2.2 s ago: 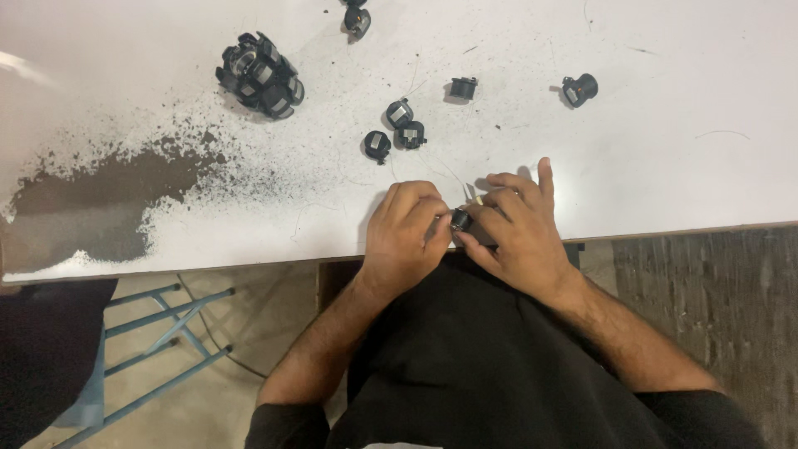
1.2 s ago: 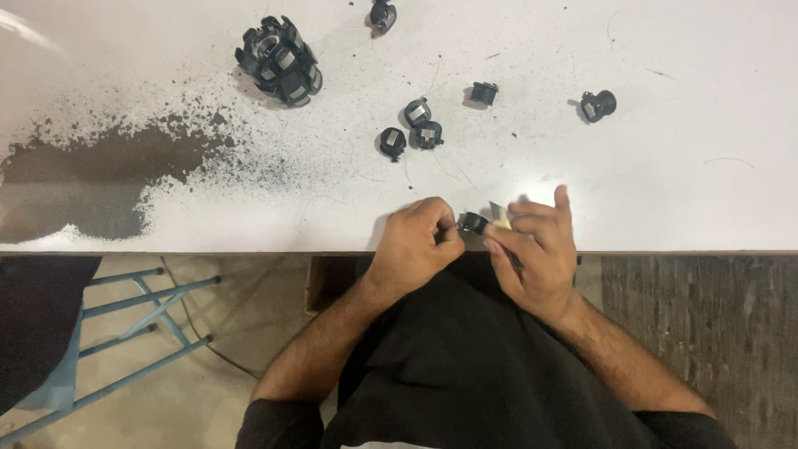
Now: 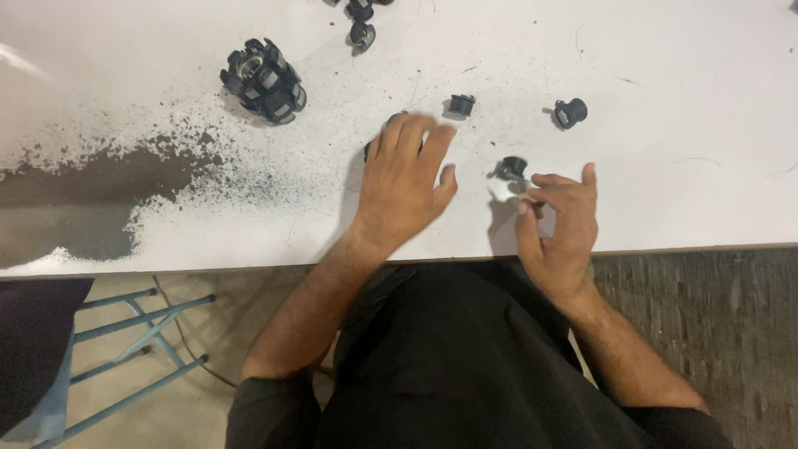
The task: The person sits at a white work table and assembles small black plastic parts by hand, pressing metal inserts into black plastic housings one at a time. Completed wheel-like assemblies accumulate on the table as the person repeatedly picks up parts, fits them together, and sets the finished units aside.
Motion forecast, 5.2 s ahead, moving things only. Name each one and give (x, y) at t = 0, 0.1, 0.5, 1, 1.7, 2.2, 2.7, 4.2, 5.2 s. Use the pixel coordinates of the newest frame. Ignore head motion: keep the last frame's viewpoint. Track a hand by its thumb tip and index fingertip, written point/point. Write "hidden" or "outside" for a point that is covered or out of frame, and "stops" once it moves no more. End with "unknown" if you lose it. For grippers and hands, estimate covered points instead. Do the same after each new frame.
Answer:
small black coil bobbin: (460, 106) (464, 124) (480, 196) (471, 204) (477, 215) (473, 222) (473, 222) (469, 222) (471, 231)
small blade with taped handle: (524, 191) (533, 185) (501, 203) (491, 186) (494, 194) (504, 221) (492, 256) (504, 208) (485, 211)
left hand: (440, 172)/(441, 138) (449, 127)/(467, 90) (483, 215)/(466, 197) (466, 225)/(456, 180) (463, 243)/(460, 235) (468, 253)/(457, 233) (461, 236)/(460, 232) (456, 238)/(445, 206) (458, 239)/(456, 233)
right hand: (529, 201)/(531, 192) (538, 203)/(537, 194) (499, 236)/(496, 222) (473, 231)/(487, 198) (479, 235)/(493, 208) (503, 240)/(505, 223) (482, 249)/(486, 241) (494, 233)/(494, 216) (469, 249)/(480, 226)

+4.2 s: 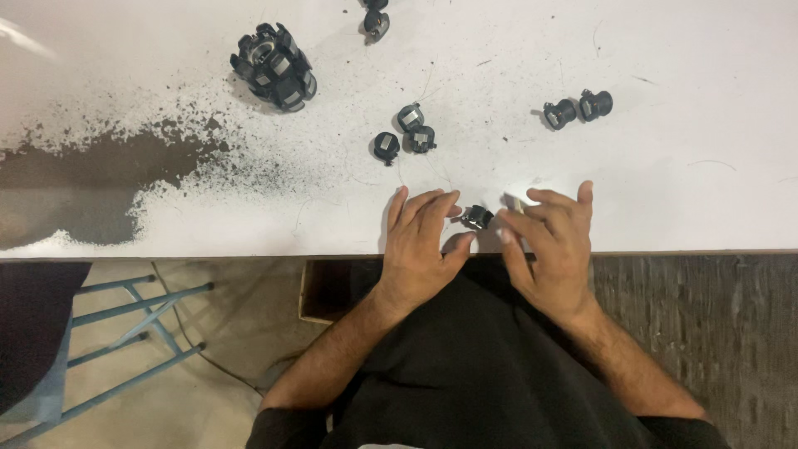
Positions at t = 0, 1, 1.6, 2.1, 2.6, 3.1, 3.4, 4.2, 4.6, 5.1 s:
small black coil bobbin: (478, 218) (480, 227) (479, 226) (482, 230) (487, 219) (585, 145) stops
small black coil bobbin: (421, 140) (421, 140) (421, 140) (421, 140) (421, 140) (456, 191) (475, 221) stops
small blade with taped handle: (514, 206) (493, 208) (500, 206) (495, 254) (502, 246) (531, 195) (497, 199) (511, 232) (494, 254) (492, 255)
left hand: (464, 235)/(454, 201) (466, 236)/(465, 229) (460, 233)/(453, 228) (470, 242)/(457, 241) (473, 234)/(463, 230) (430, 162)/(439, 154) (486, 237)/(468, 211) (463, 238)/(457, 230) stops
right hand: (503, 231)/(504, 213) (476, 246)/(489, 223) (482, 242)/(490, 216) (488, 250)/(495, 239) (493, 241)/(494, 226) (534, 217)/(522, 206) (482, 244)/(482, 208) (502, 247)/(505, 238) (484, 250)/(486, 239) (482, 248)/(485, 243)

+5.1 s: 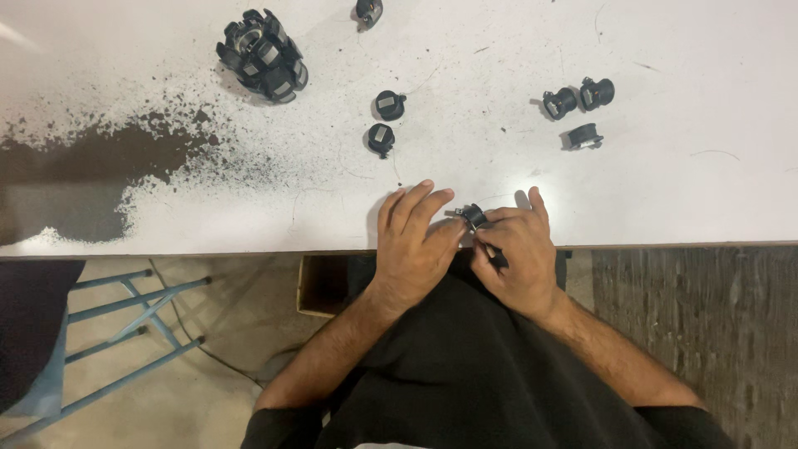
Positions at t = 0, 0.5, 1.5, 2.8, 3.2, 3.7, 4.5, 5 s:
small black coil bobbin: (473, 217) (468, 218) (473, 214) (475, 224) (477, 221) (557, 132) stops
small black coil bobbin: (380, 138) (380, 138) (380, 138) (380, 138) (380, 138) (401, 152) (470, 216) (467, 215)
small blade with taped handle: (490, 249) (487, 255) (490, 193) (492, 252) (494, 253) (526, 199) (488, 198) (487, 248)
left hand: (462, 230)/(459, 225) (457, 233)/(457, 225) (460, 221)/(455, 214) (463, 234)/(452, 234) (466, 234)/(456, 235) (412, 162)/(399, 148) (454, 230)/(457, 216) (457, 231)/(454, 223)
right hand: (479, 242)/(483, 237) (477, 244)/(483, 245) (472, 231)/(483, 204) (480, 248)/(487, 238) (480, 248)/(483, 234) (523, 217)/(517, 210) (465, 231)/(484, 209) (477, 244)/(481, 234)

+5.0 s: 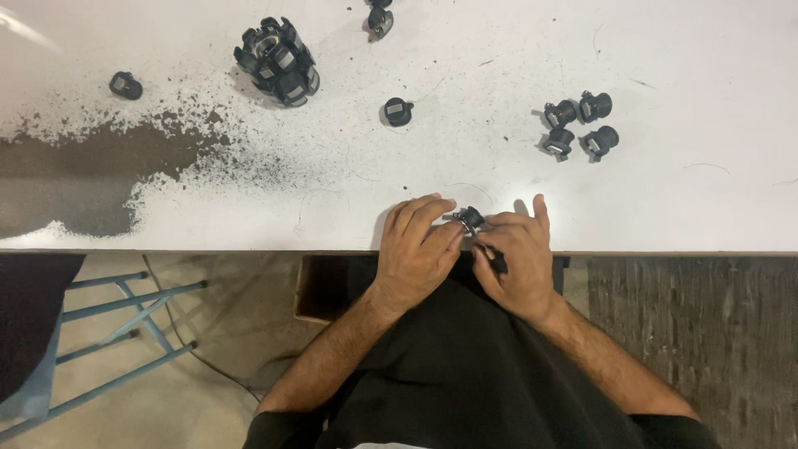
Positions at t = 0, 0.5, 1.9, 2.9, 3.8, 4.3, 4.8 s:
small black coil bobbin: (470, 220) (471, 218) (469, 215) (466, 222) (468, 223) (470, 216) (535, 101)
small black coil bobbin: (397, 112) (397, 112) (397, 112) (397, 112) (397, 112) (397, 112) (417, 132)
small blade with taped handle: (489, 252) (489, 250) (496, 193) (489, 202) (486, 256) (486, 250) (512, 193)
left hand: (460, 235)/(458, 226) (464, 236)/(461, 230) (453, 222)/(449, 208) (444, 223)/(442, 215) (451, 237)/(444, 234) (456, 233)/(449, 228) (426, 144)/(418, 129)
right hand: (479, 249)/(483, 238) (476, 246)/(480, 237) (470, 242)/(482, 204) (470, 242)/(478, 216) (474, 249)/(476, 240) (480, 242)/(474, 229) (514, 212)/(506, 202)

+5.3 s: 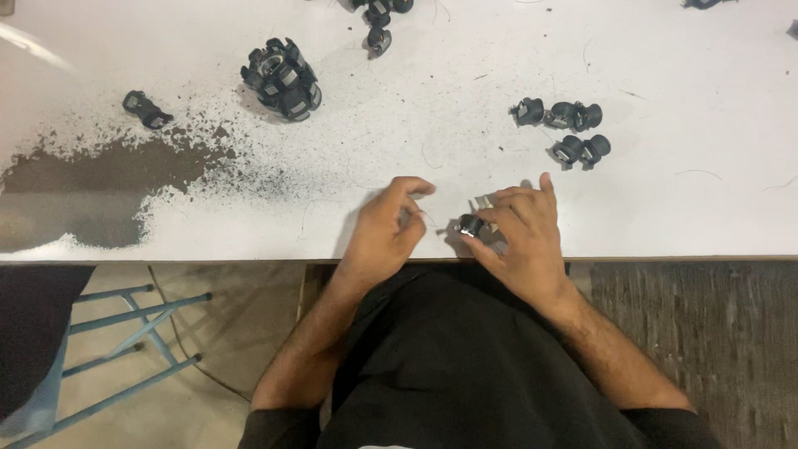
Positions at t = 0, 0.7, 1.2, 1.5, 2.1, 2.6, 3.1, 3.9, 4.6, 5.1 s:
small blade with taped handle: (484, 203) (502, 214) (488, 255) (487, 256) (483, 259) (482, 231) (480, 203) (484, 209) (490, 216) (483, 255)
left hand: (416, 219)/(423, 192) (454, 238)/(453, 230) (455, 240)/(455, 233) (463, 237)/(460, 232) (453, 237)/(451, 230) (452, 240)/(453, 230) (444, 229)/(442, 221) (442, 231)/(444, 227) (449, 235)/(438, 234) (452, 240)/(444, 240)
right hand: (467, 238)/(478, 215) (482, 243)/(493, 226) (476, 250)/(481, 242) (472, 251)/(480, 245) (475, 252)/(479, 252) (476, 247)/(473, 243) (467, 239)/(473, 210) (466, 244)/(478, 222) (479, 236)/(485, 227) (473, 250)/(477, 242)

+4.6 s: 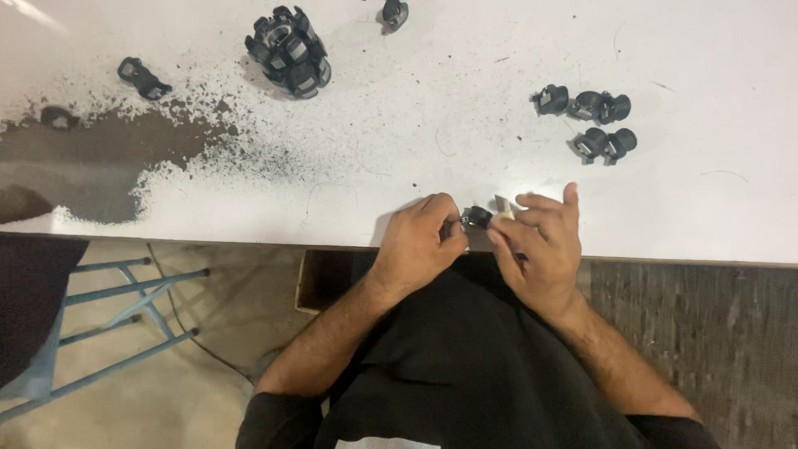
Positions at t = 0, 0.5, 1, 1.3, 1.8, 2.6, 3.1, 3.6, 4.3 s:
small black coil bobbin: (476, 218) (477, 222) (480, 218) (571, 139) hidden hidden hidden hidden hidden
small blade with taped handle: (504, 210) (493, 250) (501, 248) (574, 162) (628, 16) (534, 198) (544, 190) (511, 229) (505, 236)
black wheel-like stator: (279, 36) (279, 36) (279, 36) (279, 36) (279, 36) (331, 101) (448, 189) (476, 219) (473, 215)
stack of black wheel-like stators: (294, 62) (294, 62) (294, 62) (294, 62) (294, 62) (336, 113) (348, 107) stops
left hand: (458, 227)/(447, 226) (461, 233)/(453, 232) (467, 234)/(463, 230) (454, 226)/(454, 221) (255, 228)/(251, 220) (360, 152)/(265, 64) (452, 234)/(437, 139) (476, 226)/(470, 203) (479, 226)/(475, 212)
right hand: (490, 230)/(498, 222) (482, 244)/(488, 236) (487, 242)/(488, 230) (565, 165)/(577, 149) (620, 30)/outside (534, 211)/(535, 203) (539, 204)/(559, 183) (504, 230)/(518, 218) (490, 232)/(497, 219)

